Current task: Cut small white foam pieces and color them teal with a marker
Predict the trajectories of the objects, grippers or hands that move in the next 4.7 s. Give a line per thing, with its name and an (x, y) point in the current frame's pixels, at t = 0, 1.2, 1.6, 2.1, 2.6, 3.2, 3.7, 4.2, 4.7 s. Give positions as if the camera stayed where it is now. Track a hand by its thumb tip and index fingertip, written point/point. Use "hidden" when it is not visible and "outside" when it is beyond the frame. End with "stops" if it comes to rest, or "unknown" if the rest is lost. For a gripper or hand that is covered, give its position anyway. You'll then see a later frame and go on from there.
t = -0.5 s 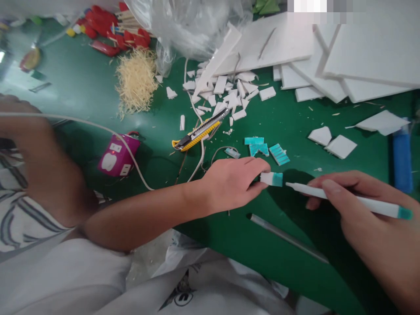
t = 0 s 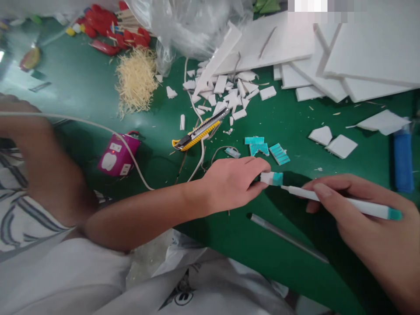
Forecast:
white marker with teal end: (341, 201) (331, 200) (336, 201) (332, 200) (333, 200) (338, 196) stops

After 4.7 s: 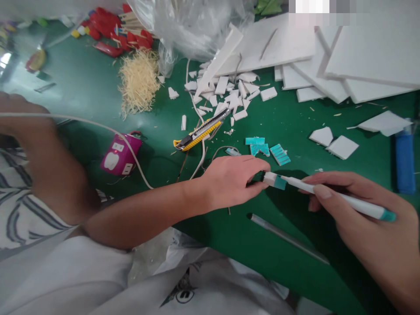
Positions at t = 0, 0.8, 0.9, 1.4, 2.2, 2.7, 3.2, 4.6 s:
white marker with teal end: (337, 197) (333, 195) (337, 208) (332, 194) (350, 198) (338, 198) (337, 197) (341, 200)
right hand: (309, 182)/(304, 185) (309, 185)/(305, 188) (307, 187)/(305, 196) (307, 184)/(304, 184) (321, 180)/(314, 184) (309, 184)/(305, 188) (310, 184)/(305, 189) (314, 184)/(308, 190)

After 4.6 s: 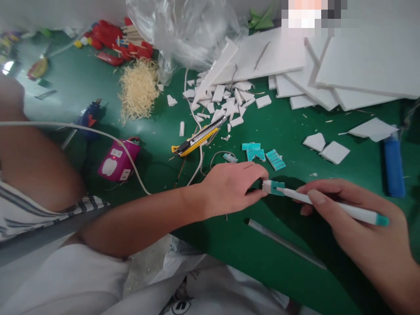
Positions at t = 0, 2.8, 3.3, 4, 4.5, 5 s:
right hand: (306, 189)/(301, 195) (312, 191)/(309, 199) (308, 192)/(306, 198) (310, 191)/(307, 196) (306, 190)/(303, 194) (305, 192)/(302, 199)

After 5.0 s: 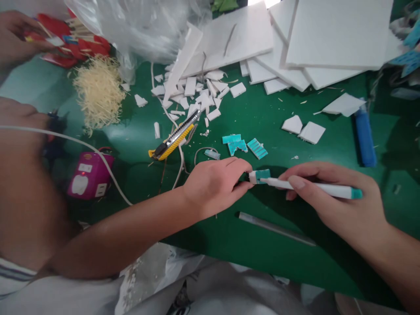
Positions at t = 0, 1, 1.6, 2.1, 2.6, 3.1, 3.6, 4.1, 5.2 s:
white marker with teal end: (311, 187) (306, 182) (321, 180) (324, 179) (325, 178) (319, 180) (320, 183) (312, 181) (314, 187)
left hand: (245, 181)/(246, 176) (245, 181)/(246, 177) (238, 179)/(251, 165) (249, 183)/(243, 174) (250, 177)/(247, 168) (246, 178)/(245, 170) (245, 178)/(248, 168) (244, 178)/(246, 171) (245, 178)/(246, 171)
right hand: (285, 178)/(284, 185) (282, 173)/(280, 176) (295, 164)/(289, 172) (298, 164)/(293, 171) (299, 162)/(294, 168) (294, 167)/(291, 174) (291, 173)/(289, 175) (288, 171)/(284, 175) (287, 173)/(284, 182)

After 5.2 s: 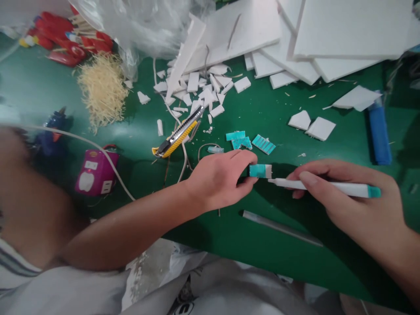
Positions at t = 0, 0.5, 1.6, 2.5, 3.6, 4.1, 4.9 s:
white marker with teal end: (324, 186) (326, 180) (325, 183) (326, 179) (332, 182) (329, 186) (327, 178)
right hand: (295, 172)/(291, 181) (299, 166)/(294, 174) (299, 164)/(293, 178) (304, 167)/(297, 176) (309, 166)/(300, 177) (305, 167)/(298, 181) (306, 164)/(297, 175)

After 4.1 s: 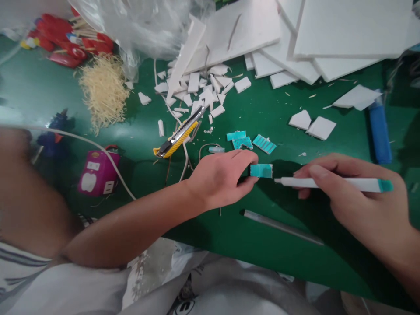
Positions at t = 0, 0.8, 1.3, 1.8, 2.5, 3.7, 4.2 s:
white marker with teal end: (333, 184) (331, 176) (331, 177) (326, 174) (328, 176) (318, 174) (321, 182)
small white and teal foam piece: (261, 171) (260, 170) (260, 169) (260, 170) (251, 163) (257, 171) (257, 170)
left hand: (252, 175)/(250, 169) (250, 174)/(250, 168) (250, 174)/(250, 169) (250, 174)/(250, 169) (249, 174)/(246, 153) (253, 177)/(251, 163) (253, 177)/(251, 163)
right hand: (308, 165)/(301, 179) (308, 162)/(299, 173) (307, 159)/(298, 172) (305, 160)/(296, 169) (307, 158)/(299, 171) (295, 166)/(288, 168) (294, 168)/(289, 179)

